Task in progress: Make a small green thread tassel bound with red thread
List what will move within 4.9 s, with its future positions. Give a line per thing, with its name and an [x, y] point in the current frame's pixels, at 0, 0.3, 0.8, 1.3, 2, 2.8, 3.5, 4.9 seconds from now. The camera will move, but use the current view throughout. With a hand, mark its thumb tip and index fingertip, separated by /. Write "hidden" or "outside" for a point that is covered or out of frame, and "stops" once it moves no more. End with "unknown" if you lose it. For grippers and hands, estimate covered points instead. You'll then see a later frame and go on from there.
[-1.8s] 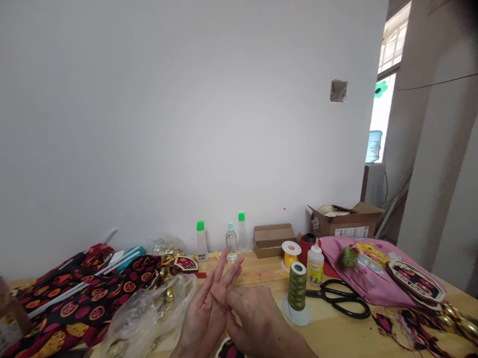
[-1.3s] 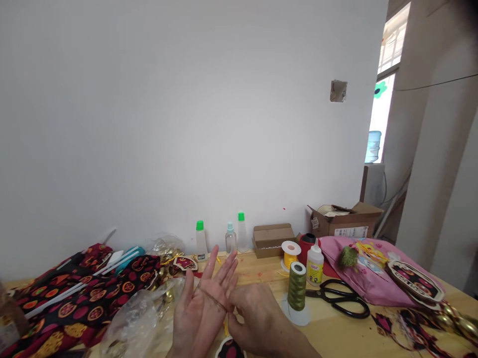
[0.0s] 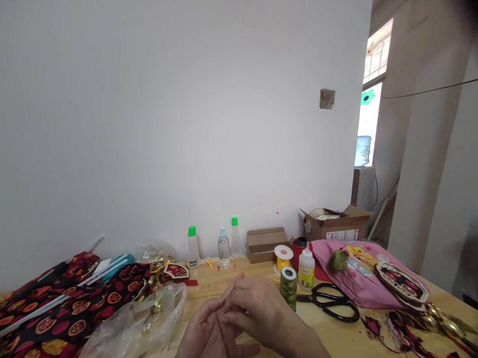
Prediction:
green thread strand: [222, 334] [224, 343] [215, 321] [207, 303] [210, 309] [196, 301] [154, 256] [188, 281]
green thread cone spool: [288, 288] [288, 288] [288, 288] [288, 288] [288, 288] [279, 287] [275, 285] [275, 285]
left hand: [228, 300]/[240, 286] [233, 323]/[248, 316] outside/[267, 347] [211, 309]/[224, 272] [218, 316]/[228, 283] [208, 307]/[208, 275] [155, 269]/[161, 221] [194, 279]/[200, 244]
right hand: [227, 318]/[226, 314] [221, 323]/[225, 318] [225, 324]/[223, 323] [212, 316]/[207, 323] [264, 278]/[257, 285] [270, 266]/[263, 263] [263, 200]/[260, 204] [297, 259]/[292, 264]

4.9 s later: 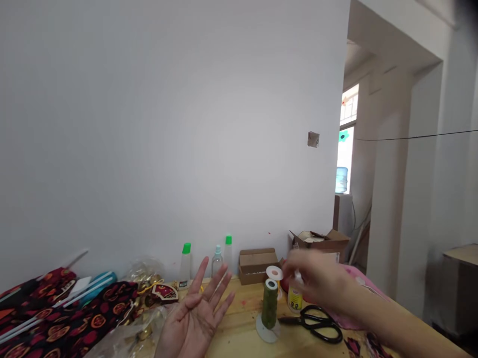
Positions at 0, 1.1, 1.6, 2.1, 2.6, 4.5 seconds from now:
green thread strand: [197, 295] [202, 312] [199, 314] [200, 318] [188, 327] [199, 338]
left hand: [201, 294]/[208, 260] [203, 308]/[211, 272] [201, 311]/[205, 275] [205, 320]/[206, 289] [198, 310]/[192, 280] [169, 298]/[208, 275]
right hand: [293, 276]/[290, 280] [230, 356]/outside [225, 350]/[228, 351] [227, 347]/[228, 355] unknown

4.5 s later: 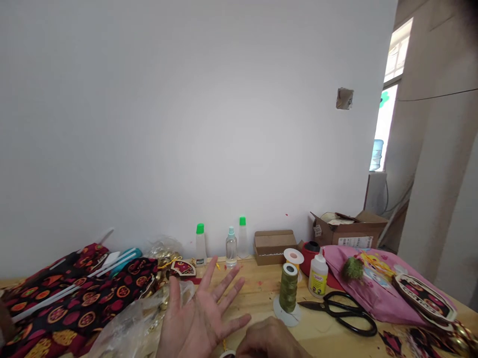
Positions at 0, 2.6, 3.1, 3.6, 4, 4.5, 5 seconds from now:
green thread strand: [209, 320] [234, 319] [225, 304] [225, 307] [240, 321] [218, 311] [220, 310]
left hand: [177, 278]/[216, 257] [231, 276]/[282, 309] [219, 257]/[267, 272] [211, 264]/[238, 258] [228, 280]/[282, 307] [195, 274]/[248, 274] [205, 270]/[239, 263]
right hand: outside [233, 297]/[242, 306] unknown

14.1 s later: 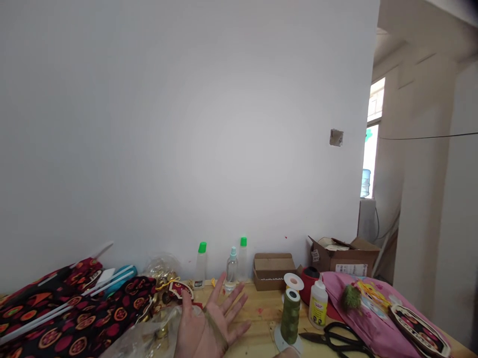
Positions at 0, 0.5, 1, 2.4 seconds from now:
green thread strand: [217, 331] [231, 340] [216, 334] [191, 317]
left hand: [188, 289]/[225, 273] [226, 297]/[260, 304] [192, 287]/[229, 270] [184, 287]/[195, 266]

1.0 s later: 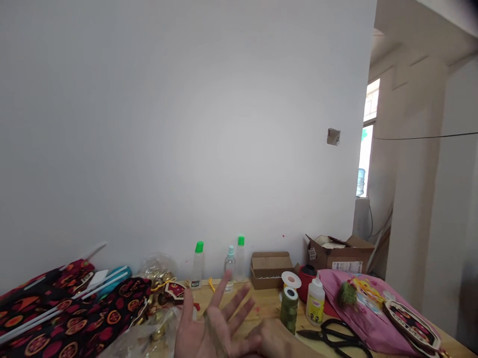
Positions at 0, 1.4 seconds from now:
green thread strand: [214, 336] [188, 320]
left hand: [189, 289]/[227, 270] [180, 289]/[192, 266]
right hand: [239, 354]/[238, 350] [356, 192]/[358, 200]

